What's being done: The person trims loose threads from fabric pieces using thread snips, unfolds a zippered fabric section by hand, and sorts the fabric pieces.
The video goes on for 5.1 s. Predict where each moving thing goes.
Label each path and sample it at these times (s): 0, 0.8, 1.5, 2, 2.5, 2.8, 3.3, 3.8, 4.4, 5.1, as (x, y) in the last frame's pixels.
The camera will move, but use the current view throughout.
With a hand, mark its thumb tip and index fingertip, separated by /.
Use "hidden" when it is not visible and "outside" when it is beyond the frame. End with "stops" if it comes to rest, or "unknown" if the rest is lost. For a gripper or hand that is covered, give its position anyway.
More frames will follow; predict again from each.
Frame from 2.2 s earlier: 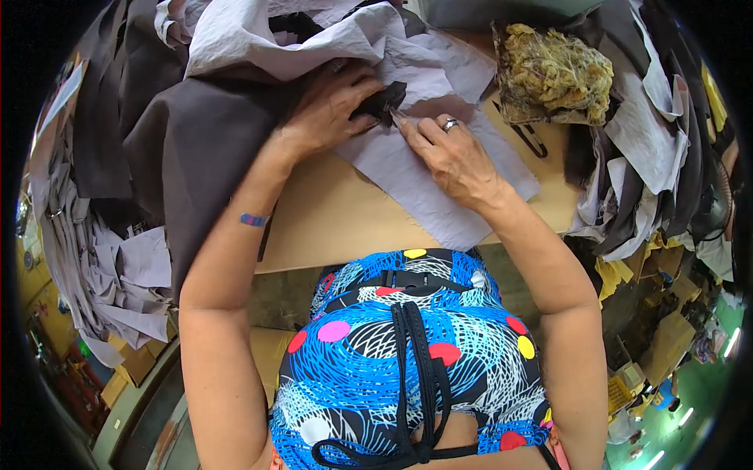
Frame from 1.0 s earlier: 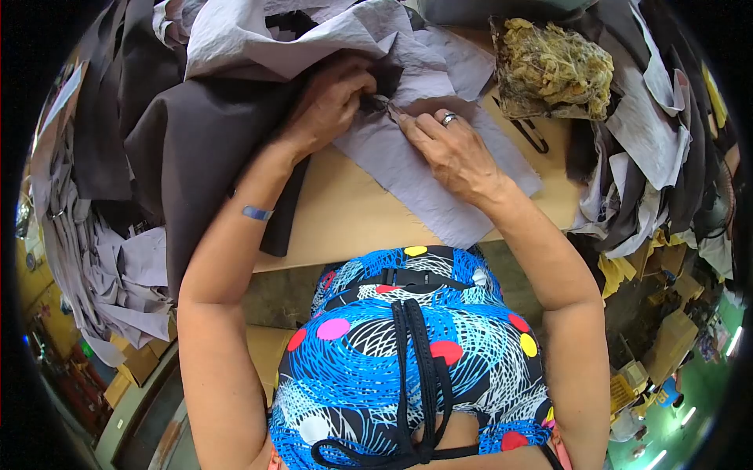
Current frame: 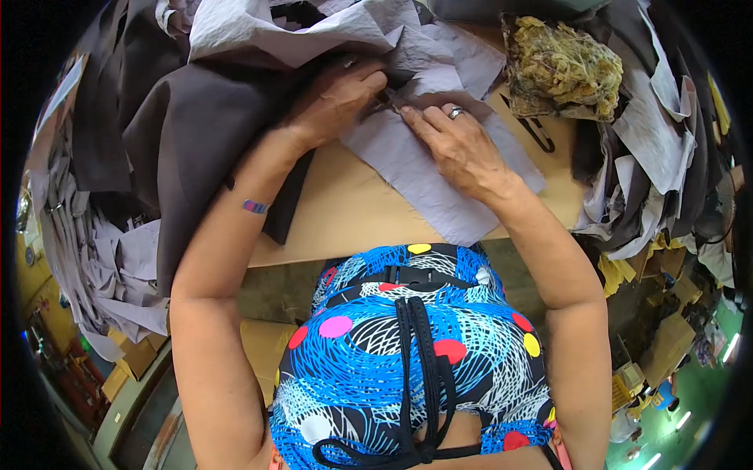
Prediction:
dark brown and lavender sewn fabric piece: (302, 70) (301, 68) (303, 66) (300, 62) (305, 65) (308, 67) (304, 71) (298, 73) (302, 73) (284, 101)
left hand: (369, 98)/(372, 88) (369, 85)/(377, 79) (368, 89)/(381, 74) (369, 92)/(375, 77) (398, 71)/(388, 59) (392, 65)/(385, 58) (394, 65)/(384, 59) (375, 85)/(382, 76) (386, 93)/(384, 74) (370, 142)/(372, 131)
right hand: (434, 141)/(408, 109) (432, 136)/(407, 104) (422, 133)/(403, 100) (428, 141)/(410, 106) (432, 139)/(421, 116) (429, 136)/(418, 114) (423, 122)/(403, 93) (428, 134)/(411, 105) (467, 200)/(456, 172) (540, 139)/(538, 131)

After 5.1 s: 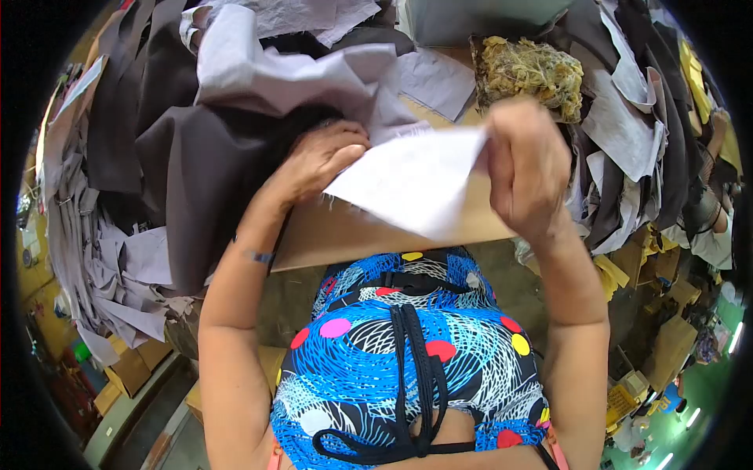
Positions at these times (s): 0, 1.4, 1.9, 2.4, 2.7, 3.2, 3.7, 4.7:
dark brown and lavender sewn fabric piece: (292, 112) (244, 133) (248, 135) (252, 139) (265, 154) (273, 188) (270, 202) (289, 198)
left hand: (361, 152)/(363, 144) (298, 120)/(316, 105) (309, 122)/(322, 107) (351, 169)/(334, 119) (354, 197)/(351, 167) (373, 270)/(367, 261) (384, 263)/(383, 250) (413, 269)/(390, 264)
right hand: (491, 127)/(487, 120) (356, 162)/(349, 135) (356, 152)/(353, 117) (359, 155)/(356, 137) (391, 161)/(377, 151) (377, 101)/(386, 106) (360, 96)/(362, 96) (280, 91)/(291, 60)

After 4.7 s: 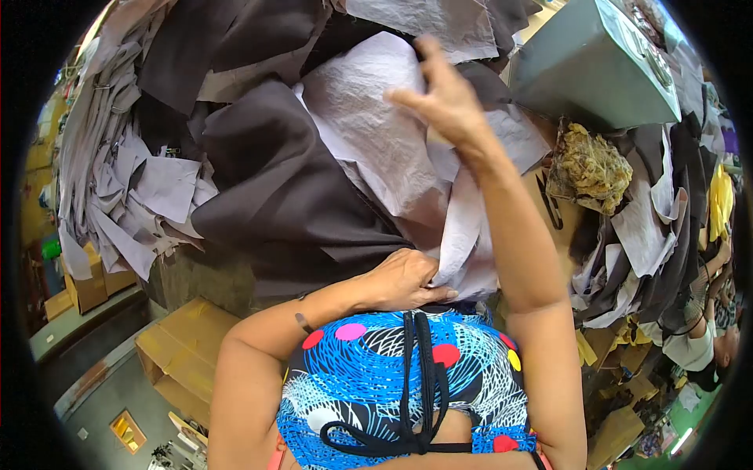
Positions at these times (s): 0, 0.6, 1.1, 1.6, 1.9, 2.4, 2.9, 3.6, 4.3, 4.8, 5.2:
dark brown and lavender sewn fabric piece: (351, 188) (339, 168) (334, 172) (329, 186) (325, 183) (350, 183) (365, 182) (314, 149) (325, 168) (321, 159) (341, 139)
left hand: (447, 295)/(425, 284) (252, 210)/(267, 200) (253, 220)/(248, 212) (187, 187)/(191, 172) (200, 192)/(203, 175) (189, 202)/(190, 187) (191, 185)/(194, 168) (438, 221)/(450, 171) (282, 136)/(291, 128) (403, 258)/(413, 253) (364, 206)/(381, 205)
right hand: (399, 87)/(413, 62) (433, 284)/(408, 261) (424, 128)/(413, 107) (418, 244)/(412, 235) (420, 109)/(417, 85) (514, 193)/(505, 166) (498, 228)/(495, 209) (475, 222)/(472, 219) (466, 209)/(467, 209) (479, 197)/(480, 191) (508, 190)/(507, 184)

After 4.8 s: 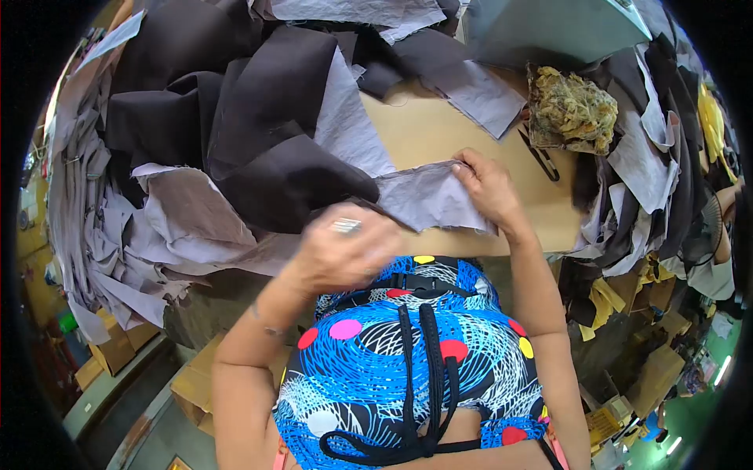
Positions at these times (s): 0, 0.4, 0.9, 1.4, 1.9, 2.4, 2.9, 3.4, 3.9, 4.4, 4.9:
dark brown and lavender sewn fabric piece: (282, 170) (288, 146) (284, 151) (275, 139) (306, 151) (301, 162) (278, 134) (278, 123) (287, 127) (293, 125) (295, 125)
left hand: (380, 251)/(389, 244) (332, 206)/(347, 201) (205, 201)/(208, 173) (345, 213)/(348, 154) (392, 236)/(396, 223) (371, 227)/(378, 220) (372, 184)/(358, 165) (360, 167)/(348, 132) (404, 208)/(419, 192) (424, 202)/(422, 193) (430, 204)/(425, 198)
right hand: (454, 167)/(455, 161) (480, 151)/(479, 145) (458, 170)/(466, 136) (416, 165)/(397, 146) (349, 154)/(337, 147) (408, 161)/(400, 155) (387, 117)/(394, 122) (410, 130)/(400, 102) (432, 124)/(411, 105) (449, 190)/(449, 185) (445, 194)/(445, 189)

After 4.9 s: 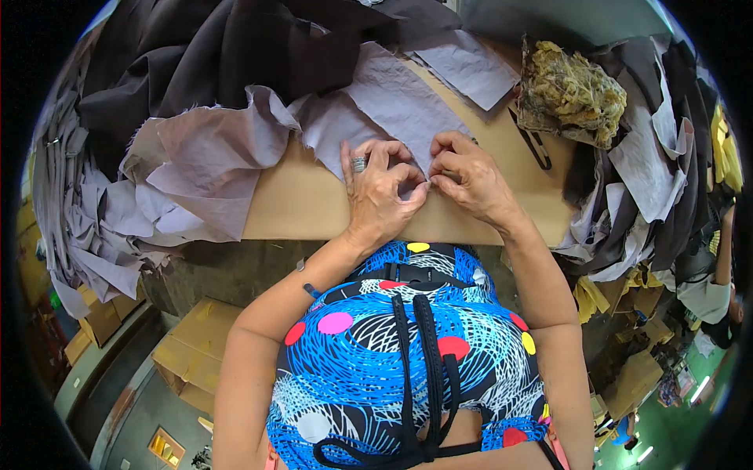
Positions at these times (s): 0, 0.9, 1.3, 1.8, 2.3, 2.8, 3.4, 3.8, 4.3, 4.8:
black thread snips: (533, 142) (533, 142) (533, 142) (533, 142) (533, 142) (516, 150) (444, 187) (425, 174) (492, 143) (511, 157)
right hand: (438, 178)/(439, 173) (440, 178)/(439, 172) (436, 176)/(437, 171) (428, 172)/(433, 168) (425, 154)/(435, 153) (513, 163)/(523, 146) (457, 203)/(454, 189) (442, 190)/(436, 177) (495, 159)/(499, 136) (436, 171)/(435, 163)

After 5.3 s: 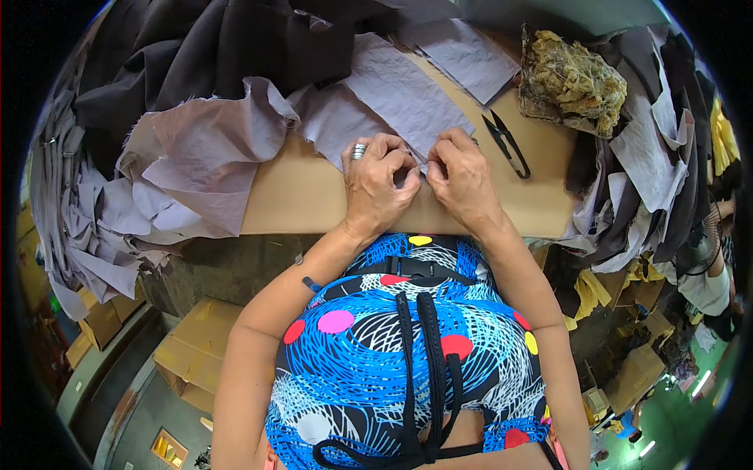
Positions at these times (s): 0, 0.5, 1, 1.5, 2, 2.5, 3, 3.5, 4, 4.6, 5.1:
left hand: (411, 171)/(411, 164) (404, 187)/(423, 166) (409, 184)/(424, 160) (407, 189)/(428, 163) (402, 183)/(421, 156) (409, 185)/(432, 160) (405, 180)/(421, 149) (404, 177)/(421, 147) (407, 183)/(426, 153) (398, 183)/(413, 151) (400, 182)/(420, 152)
right hand: (432, 162)/(434, 157) (443, 152)/(446, 144) (453, 133)/(451, 94) (451, 134)/(448, 98) (441, 117)/(431, 77) (449, 112)/(440, 77) (446, 105)/(435, 67) (443, 96)/(419, 57) (435, 98)/(413, 63) (432, 100)/(410, 66) (430, 101)/(407, 70)

